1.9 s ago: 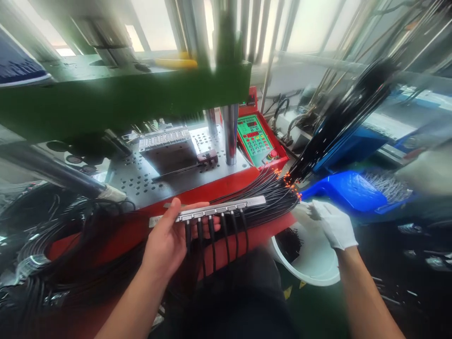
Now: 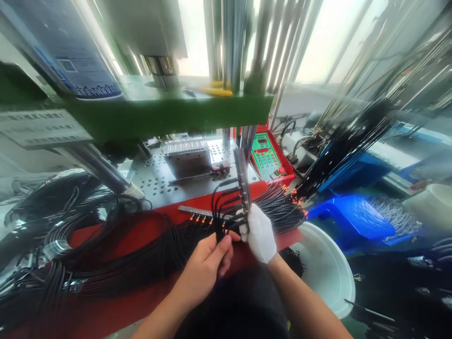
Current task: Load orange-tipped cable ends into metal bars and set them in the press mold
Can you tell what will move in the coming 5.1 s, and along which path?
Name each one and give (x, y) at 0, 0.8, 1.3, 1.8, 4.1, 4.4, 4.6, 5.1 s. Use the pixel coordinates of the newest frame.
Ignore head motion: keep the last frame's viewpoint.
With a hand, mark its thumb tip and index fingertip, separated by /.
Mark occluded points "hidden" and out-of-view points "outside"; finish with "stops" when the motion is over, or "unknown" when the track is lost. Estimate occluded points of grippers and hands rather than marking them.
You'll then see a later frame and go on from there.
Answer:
metal bar with pins: (243, 186) (337, 191) (240, 182) (209, 189) (223, 192) (223, 192) (223, 192) (213, 187)
metal bar with pins: (203, 213) (203, 213) (203, 213) (203, 213) hidden (188, 149) (183, 149) (181, 149)
bunch of black cables with molded black plugs: (220, 224) (54, 206) outside hidden hidden hidden hidden hidden
bunch of orange-tipped black cables: (201, 226) (201, 226) (201, 226) (201, 226) (182, 162) (186, 162) (186, 162) (180, 159)
right hand: (250, 208)/(241, 219) (355, 182)/(334, 199) (239, 197)/(248, 198) (213, 194)/(222, 189) unknown

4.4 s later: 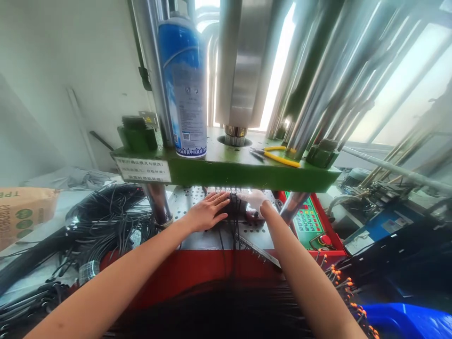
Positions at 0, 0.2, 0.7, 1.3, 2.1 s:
metal bar with pins: (260, 251) (260, 251) (251, 242) (250, 246) (249, 247)
bunch of orange-tipped black cables: (232, 207) (231, 207) (225, 201) (227, 201) (231, 206)
left hand: (229, 215)/(233, 202) (233, 206)/(232, 200) (244, 205)/(242, 197) (235, 203)/(236, 196) (230, 202)/(227, 198)
right hand: (241, 191)/(243, 192) (247, 196)/(252, 193) (247, 246)/(249, 240) (252, 254)/(253, 246) (254, 256)/(255, 249)

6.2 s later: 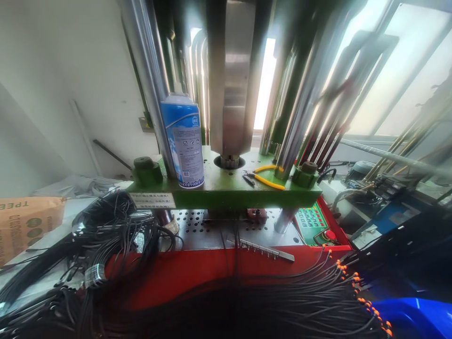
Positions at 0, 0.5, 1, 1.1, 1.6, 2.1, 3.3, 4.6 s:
metal bar with pins: (267, 250) (267, 250) (267, 250) (267, 250) (256, 248) (248, 245) (236, 257) (246, 265)
coiled bundle of black cables: (120, 250) (120, 250) (120, 250) (120, 250) (120, 250) (131, 251) (112, 266) (133, 253)

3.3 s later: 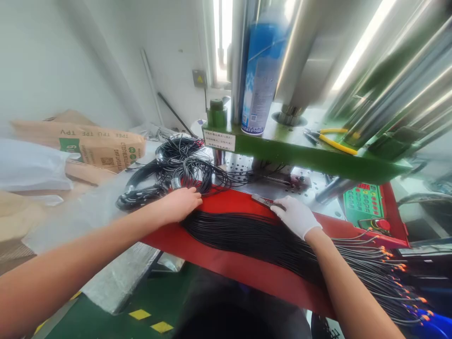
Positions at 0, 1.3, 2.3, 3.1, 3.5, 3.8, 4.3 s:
metal bar with pins: (270, 202) (280, 209) (285, 198) hidden hidden hidden hidden
bunch of orange-tipped black cables: hidden hidden (264, 209) (279, 196) (281, 198) stops
coiled bundle of black cables: (185, 177) (196, 174) (199, 167) stops
left hand: (188, 207)/(198, 208) (199, 187)/(191, 160) (215, 199)/(217, 177) (271, 198)/(265, 201) (274, 201)/(266, 205) stops
right hand: (274, 206)/(273, 206) (196, 210)/(205, 203) (320, 212)/(316, 199) (303, 193)/(294, 193) (295, 205)/(293, 209) (296, 207)/(295, 212) (298, 203)/(292, 207)

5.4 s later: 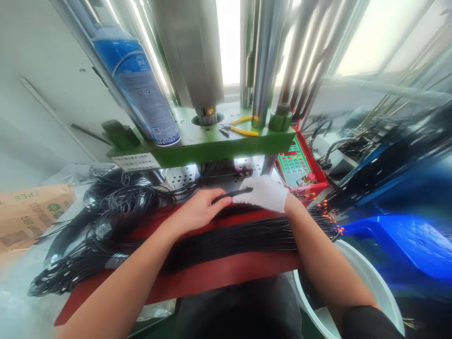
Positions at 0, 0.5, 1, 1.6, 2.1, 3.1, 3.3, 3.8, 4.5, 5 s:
metal bar with pins: hidden (243, 190) (243, 190) (243, 190) (243, 190) (226, 194) (229, 200) (228, 195) (227, 191) (222, 192)
bunch of orange-tipped black cables: (232, 195) (241, 253) (216, 247) (217, 244) (214, 250) (209, 221) (211, 220) (221, 221) (218, 217) (216, 220)
right hand: (237, 198)/(246, 197) (233, 225)/(237, 226) (200, 227)/(208, 228) (215, 237)/(208, 214) (211, 242)/(197, 228) (227, 203)/(230, 205) (227, 194)/(222, 201) (230, 193)/(221, 185) (230, 194)/(222, 187) (228, 196)/(219, 189)

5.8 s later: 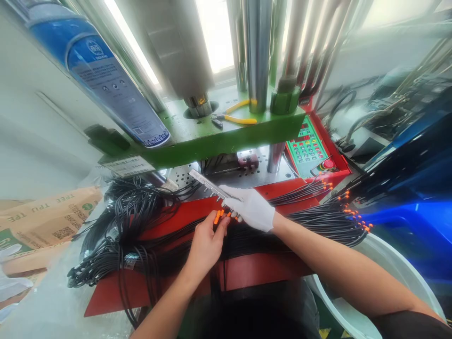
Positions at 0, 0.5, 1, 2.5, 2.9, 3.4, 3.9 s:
bunch of orange-tipped black cables: (220, 222) (208, 214) (212, 220) (209, 219) (210, 220) (215, 225) (214, 222)
left hand: (229, 219)/(225, 229) (216, 209)/(219, 211) (220, 214)/(221, 222) (214, 214)/(214, 219) (215, 215)/(217, 221) (216, 211)/(219, 218) (211, 211)/(211, 215)
right hand: (226, 202)/(219, 189) (227, 198)/(220, 187) (227, 199)/(219, 188) (225, 215)/(218, 206) (225, 215)/(223, 212) (224, 215)/(217, 204) (222, 216)/(219, 207)

